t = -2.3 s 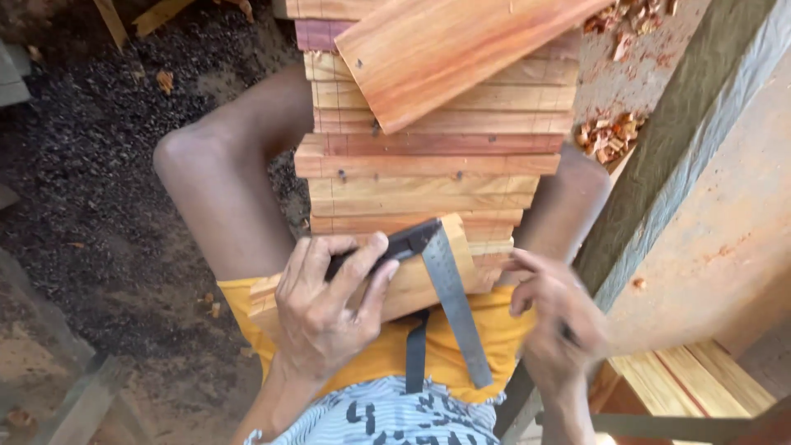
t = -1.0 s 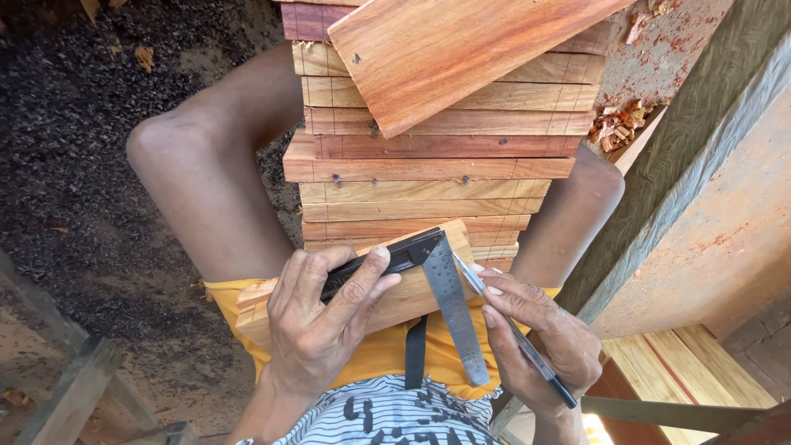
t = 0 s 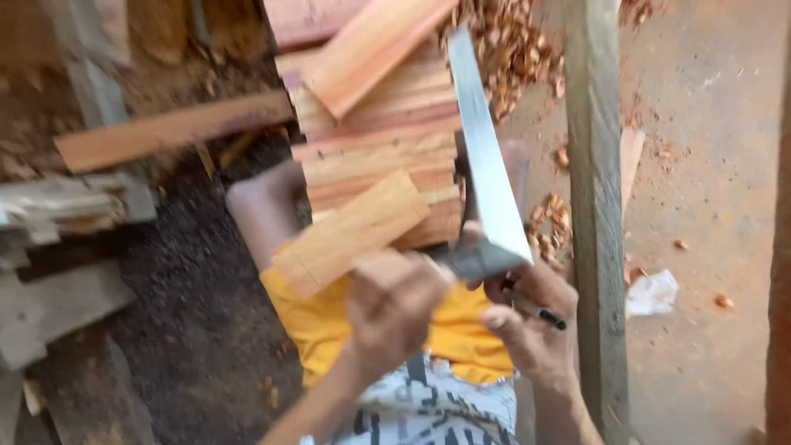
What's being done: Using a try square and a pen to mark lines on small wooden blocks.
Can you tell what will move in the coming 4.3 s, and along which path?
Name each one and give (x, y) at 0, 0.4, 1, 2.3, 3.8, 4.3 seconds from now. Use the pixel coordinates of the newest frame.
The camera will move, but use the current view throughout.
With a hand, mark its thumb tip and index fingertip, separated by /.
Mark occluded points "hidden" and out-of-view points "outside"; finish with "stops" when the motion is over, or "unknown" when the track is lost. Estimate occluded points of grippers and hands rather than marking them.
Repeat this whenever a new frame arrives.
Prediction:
try square with black handle: (494, 210) (563, 230) (394, 210) (375, 186) (388, 177) (527, 160)
pen with black cap: (538, 311) (494, 289) (454, 269) (436, 250) hidden (525, 261)
small light wooden block: (352, 232) (361, 237) (376, 259) (341, 255) (367, 246) hidden
left hand: (432, 293)/(430, 274) (400, 268)/(393, 221) (405, 275)/(401, 226) (382, 279)/(397, 253) (388, 262)/(402, 233) unknown
right hand: (490, 287)/(483, 242) (540, 278)/(544, 261) (423, 272)/(417, 275) (407, 261)/(402, 264) (419, 242)/(406, 236) (514, 261)/(500, 264)

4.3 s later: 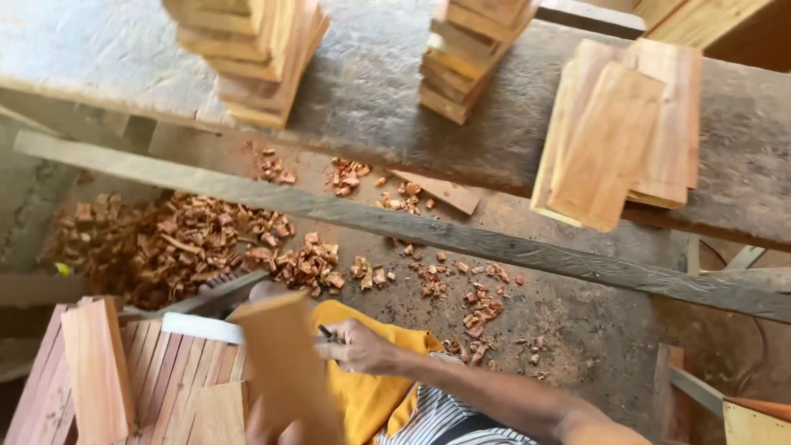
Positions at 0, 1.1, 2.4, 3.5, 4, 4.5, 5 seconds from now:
try square with black handle: (216, 330) (279, 370) outside outside outside outside outside
pen with black cap: (326, 333) hidden (282, 435) (271, 430) (235, 417) outside (268, 430)
small light wooden block: (225, 418) (225, 418) outside outside outside outside outside
right hand: (314, 349)/(321, 356) (338, 379)/(343, 379) outside outside (215, 413)/(215, 426) outside outside

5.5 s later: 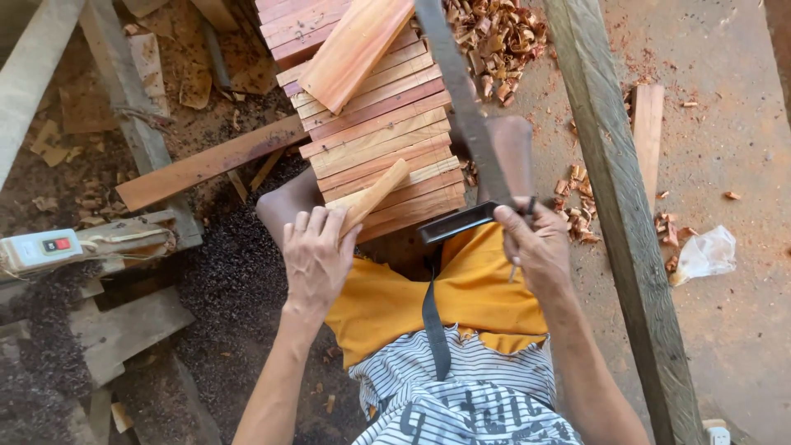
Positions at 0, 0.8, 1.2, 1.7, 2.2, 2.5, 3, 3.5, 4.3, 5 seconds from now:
try square with black handle: (484, 161) (370, 159) (368, 155) (368, 157) (365, 158) (365, 159) (366, 158) (366, 157) (391, 186) (394, 193)
pen with black cap: (523, 237) (426, 203) (426, 199) (501, 177) (441, 171) (450, 177) (443, 179) (439, 194) (458, 231) (469, 236)
small light wooden block: (355, 208) (368, 208) (369, 207) (360, 211) (359, 214) (361, 213) (363, 212) (361, 213) (373, 220) (370, 235)
left hand: (357, 229)/(340, 204) (389, 227)/(393, 192) (389, 226)/(393, 191) (387, 225)/(387, 192) (386, 229)/(387, 193) (384, 228)/(387, 192) (388, 228)/(388, 191) (385, 226)/(387, 191) (389, 252)/(380, 211) (412, 249)/(415, 224)
right hand: (498, 212)/(496, 209) (403, 205)/(397, 204) (404, 203)/(397, 203) (474, 173)/(453, 179) (436, 171)/(425, 158) (439, 171)/(429, 159) (432, 176)/(422, 161) (421, 187)/(416, 174) (428, 228)/(422, 235) (442, 238)/(439, 246)

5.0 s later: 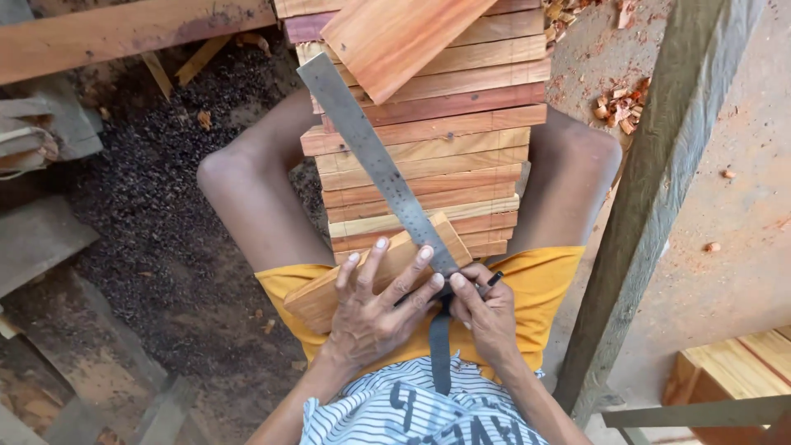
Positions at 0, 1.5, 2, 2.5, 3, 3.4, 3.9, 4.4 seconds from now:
try square with black handle: (410, 213) (412, 213) (405, 217) (489, 221) (519, 244) (404, 229) (517, 236) (398, 212)
pen with black cap: (488, 286) (528, 298) (512, 319) (492, 301) (475, 286) (464, 276) (557, 302) (450, 253)
small light wooden block: (377, 272) (370, 277) (361, 282) (356, 286) (345, 267) (370, 294) (371, 280) (378, 271)
left hand: (425, 299)/(438, 276) (428, 302)/(436, 275) (423, 304)/(428, 278) (379, 313)/(365, 252) (334, 297)/(351, 272) (385, 313)/(370, 293) (373, 316)/(356, 257) (408, 298)/(402, 253)
right hand: (457, 280)/(450, 286) (545, 278)/(502, 260) (488, 285)/(478, 283) (510, 283)/(500, 279) (523, 301)/(516, 298) (437, 281)/(433, 276) (520, 303)/(514, 289) (425, 261)/(421, 262)

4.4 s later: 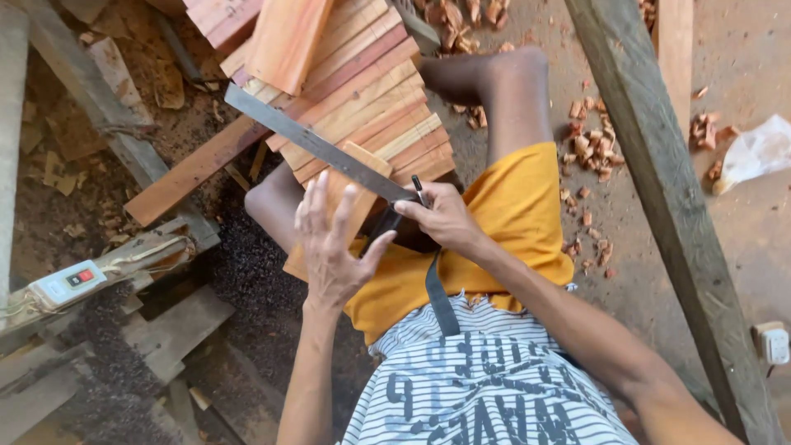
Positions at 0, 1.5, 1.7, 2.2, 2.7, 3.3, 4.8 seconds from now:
try square with black handle: (358, 172) (352, 158) (341, 155) (339, 157) (363, 158) (559, 166) (362, 164)
pen with black cap: (420, 190) (421, 174) (448, 157) (390, 154) (422, 174) (637, 208) (405, 156)
small light wooden block: (339, 210) (341, 213) (335, 217) (325, 235) (339, 227) (358, 226) (338, 199)
left hand: (382, 231)/(346, 186) (395, 213)/(382, 182) (390, 213)/(378, 184) (387, 218)/(375, 189) (387, 223)/(366, 187) (341, 239)/(326, 208) (344, 191)/(323, 178)
right hand: (400, 205)/(400, 208) (399, 181)/(392, 177) (442, 136)/(423, 147) (366, 150)/(369, 152) (401, 182)/(404, 184) (572, 211)/(571, 181) (397, 161)/(386, 145)

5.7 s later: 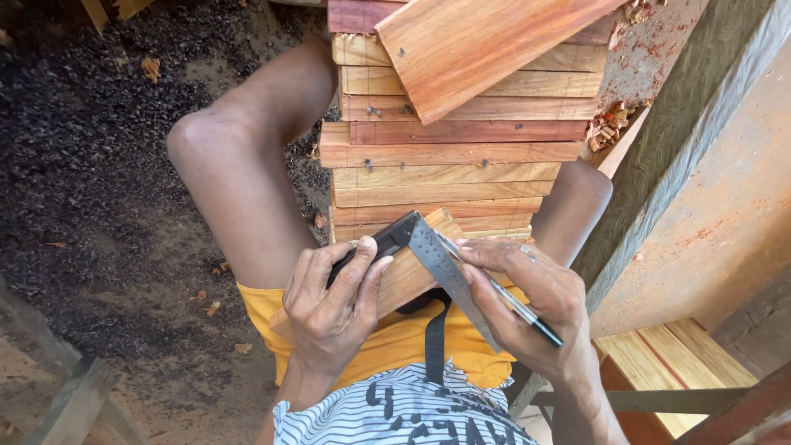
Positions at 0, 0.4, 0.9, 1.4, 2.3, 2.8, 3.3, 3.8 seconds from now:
try square with black handle: (435, 260) (438, 276) (427, 347) (451, 322) (446, 295) (447, 291) stops
pen with black cap: (501, 292) (563, 350) (480, 278) (475, 250) (512, 333) (517, 330) stops
small light wooden block: (377, 278) (383, 293) (384, 333) (357, 307) (357, 282) (359, 275) stops
left hand: (381, 261)/(370, 237) (379, 268)/(368, 247) (353, 335)/(339, 310) (387, 300)/(384, 270) (395, 285)/(387, 253) (396, 282)/(392, 247) stops
right hand: (472, 271)/(471, 250) (516, 311)/(513, 293) (464, 322)/(451, 267) (456, 271)/(455, 233) (494, 314)/(498, 294) (496, 300)/(496, 296) stops

